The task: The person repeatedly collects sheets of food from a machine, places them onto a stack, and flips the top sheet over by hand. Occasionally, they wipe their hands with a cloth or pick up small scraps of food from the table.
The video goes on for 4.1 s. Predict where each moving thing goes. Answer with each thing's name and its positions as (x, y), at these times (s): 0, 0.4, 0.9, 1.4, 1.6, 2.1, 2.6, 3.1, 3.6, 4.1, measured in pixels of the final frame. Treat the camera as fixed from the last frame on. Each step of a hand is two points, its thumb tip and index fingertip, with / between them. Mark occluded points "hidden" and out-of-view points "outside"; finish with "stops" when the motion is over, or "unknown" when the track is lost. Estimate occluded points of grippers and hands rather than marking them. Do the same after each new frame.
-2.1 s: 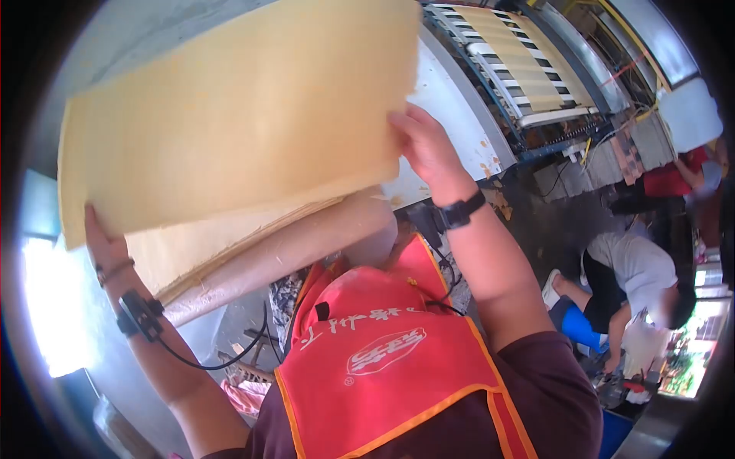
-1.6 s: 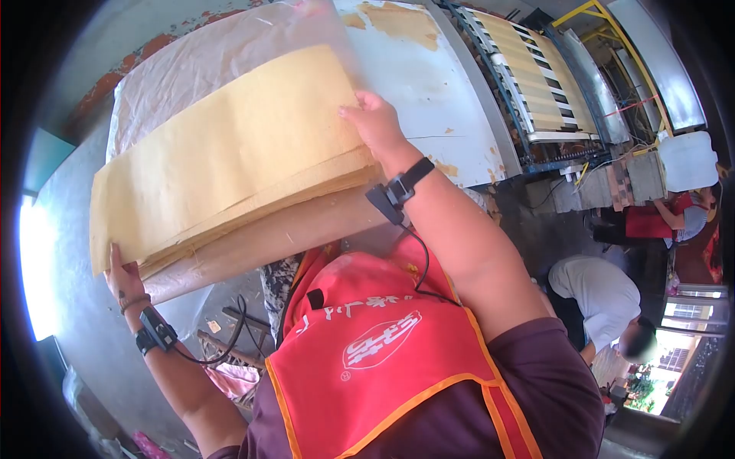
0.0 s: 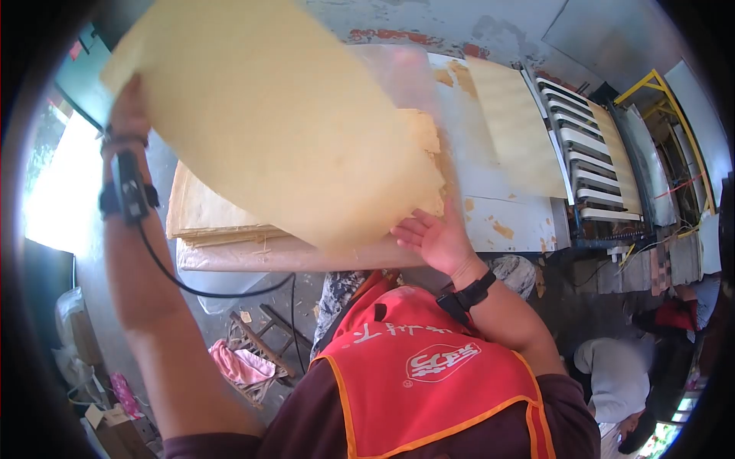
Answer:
yellow tofu skin sheet: (276, 120) (301, 183) (304, 170) (338, 168) stops
left hand: (142, 83)/(150, 73) (185, 214)/(190, 216) (192, 215)/(198, 231) (360, 252)/(358, 247) (388, 273)/(403, 259) (394, 272)/(413, 261) (392, 270)/(410, 258) stops
right hand: (446, 202)/(406, 212) (404, 227)/(399, 228) (412, 191)/(421, 187) (524, 233)/(522, 234) (524, 258)/(523, 259) (529, 261)/(527, 266) stops

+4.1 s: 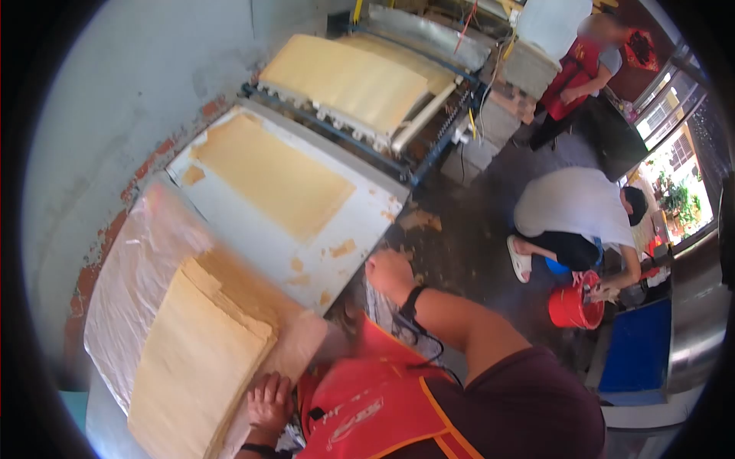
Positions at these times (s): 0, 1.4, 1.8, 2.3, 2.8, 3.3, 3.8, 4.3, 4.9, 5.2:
yellow tofu skin sheet: (276, 174) (276, 174) (282, 182) (315, 212) (178, 211) (194, 363) (200, 367) (196, 374) (188, 380) (183, 411)
left hand: (290, 399)/(288, 384) (287, 228)/(291, 239) (292, 216)/(293, 224) (310, 245)/(307, 224) unknown
right hand: (373, 267)/(378, 270) (350, 219)/(341, 227) (345, 211)/(337, 227) (361, 228)/(349, 230) (350, 235)/(347, 233) (211, 307)/(210, 292) (215, 305)/(217, 292) (224, 309)/(229, 310) (199, 354)/(203, 353) (229, 433)/(214, 431)

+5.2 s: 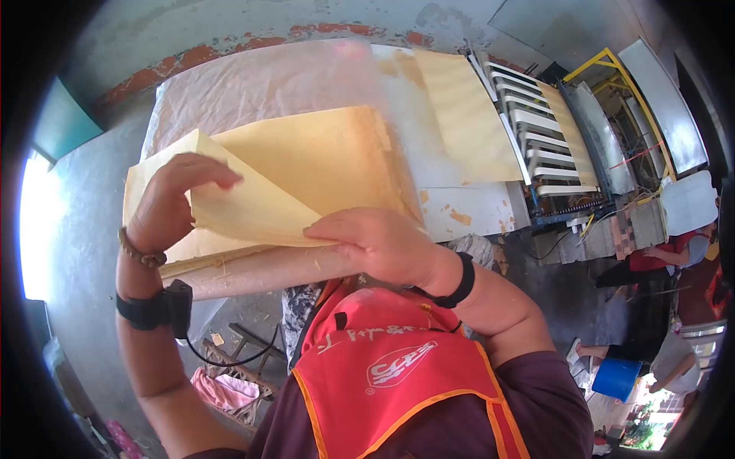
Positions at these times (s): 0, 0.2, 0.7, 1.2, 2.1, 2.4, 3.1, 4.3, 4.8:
yellow tofu skin sheet: (230, 201) (306, 149) (222, 125) (249, 186) (246, 181) stops
pink cloth: (226, 391) (226, 391) (226, 391) (226, 391) (226, 391) (210, 388) (196, 400) outside outside
left hand: (218, 206)/(228, 176) (226, 140)/(231, 126) (69, 107)/(79, 99) (140, 254)/(144, 254) (144, 330)/(151, 328) (200, 377)/(197, 374) (213, 381)/(212, 387) unknown
right hand: (337, 246)/(317, 231) (409, 168)/(366, 172) (398, 196)/(358, 212) (373, 208)/(368, 217) (361, 242)/(363, 249) (334, 263)/(334, 264) (319, 263)/(316, 264) outside (300, 351)/(280, 357)

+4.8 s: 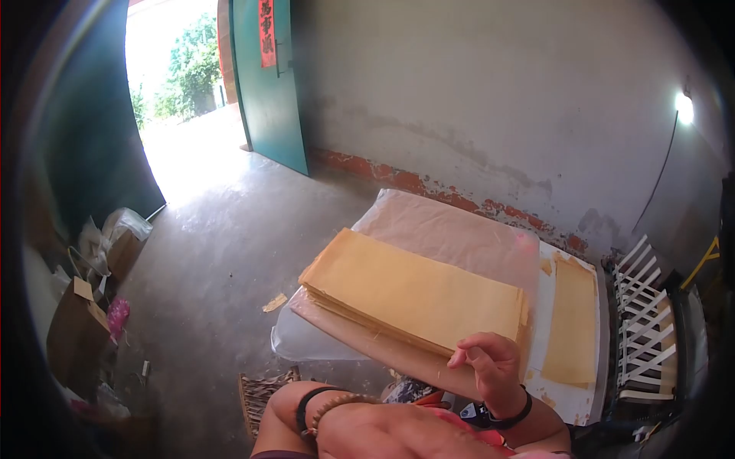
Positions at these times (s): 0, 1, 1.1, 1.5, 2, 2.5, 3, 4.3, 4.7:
yellow tofu skin sheet: (572, 321) (572, 321) (572, 321) (572, 321) (572, 321) (572, 321) (567, 337) (536, 271) (436, 304)
pink cloth: (517, 452) (507, 448) (483, 433) (322, 411) (261, 362) (292, 372) stops
left hand: outside/(465, 452) outside/(568, 423) (456, 453)/(517, 410) (384, 416)/(434, 368) (277, 354)/(275, 346) (511, 336)/(509, 336) (556, 355)/(544, 362) (498, 177)/(499, 179) (311, 253)/(315, 257)
right hand: (470, 350)/(461, 347) (468, 351)/(461, 346) (465, 351)/(457, 347) (454, 357)/(446, 352) (524, 381)/(517, 380) (577, 385)/(562, 388) (578, 382)/(560, 384) (582, 391)/(575, 389) (525, 318)/(523, 316)

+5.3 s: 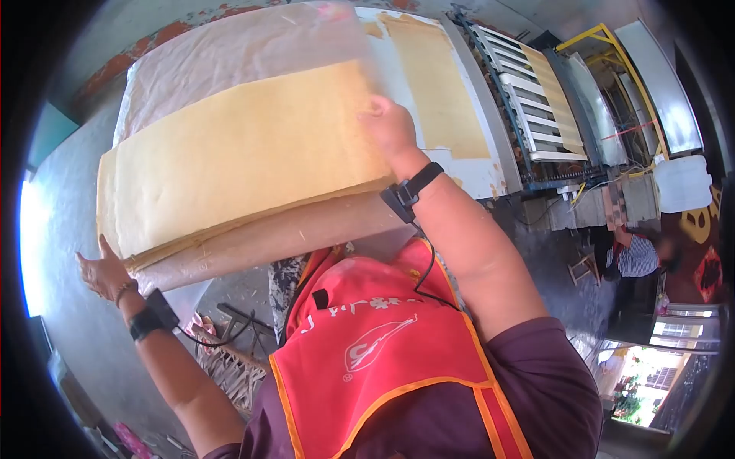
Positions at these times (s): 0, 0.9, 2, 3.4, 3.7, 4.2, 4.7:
yellow tofu skin sheet: (241, 161) (223, 175) (219, 152) (264, 143) stops
left hand: (102, 234)/(91, 241) (185, 162)/(187, 107) (105, 220)/(109, 219) (309, 259)/(325, 230) (310, 256)/(326, 227) (336, 243)/(342, 225) (434, 124)/(420, 131)
right hand: (362, 117)/(373, 104) (344, 219)/(321, 201) (389, 153)/(365, 150) (467, 200)/(466, 204) (466, 195)/(465, 201) (467, 194)/(466, 200) (482, 194)/(478, 196)

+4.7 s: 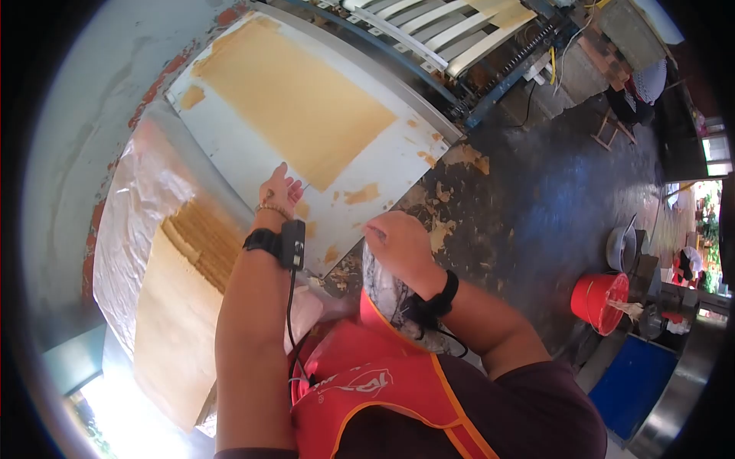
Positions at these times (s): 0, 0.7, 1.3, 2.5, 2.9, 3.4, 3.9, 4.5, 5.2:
yellow tofu skin sheet: (293, 101) (301, 99) (330, 135) (331, 177) (179, 119) (163, 340) (179, 346) (168, 371) (118, 394)
left hand: (283, 164)/(286, 174) (297, 141)/(304, 154) (312, 181)/(316, 183) (283, 246)/(265, 214) unknown
right hand: (373, 231)/(374, 230) (376, 213)/(374, 210) (405, 154)/(383, 161) (420, 186)/(412, 181) (401, 223)/(397, 201) (175, 290)/(171, 259) (198, 307)/(193, 285) (185, 367)/(176, 355) (219, 333)/(215, 342)

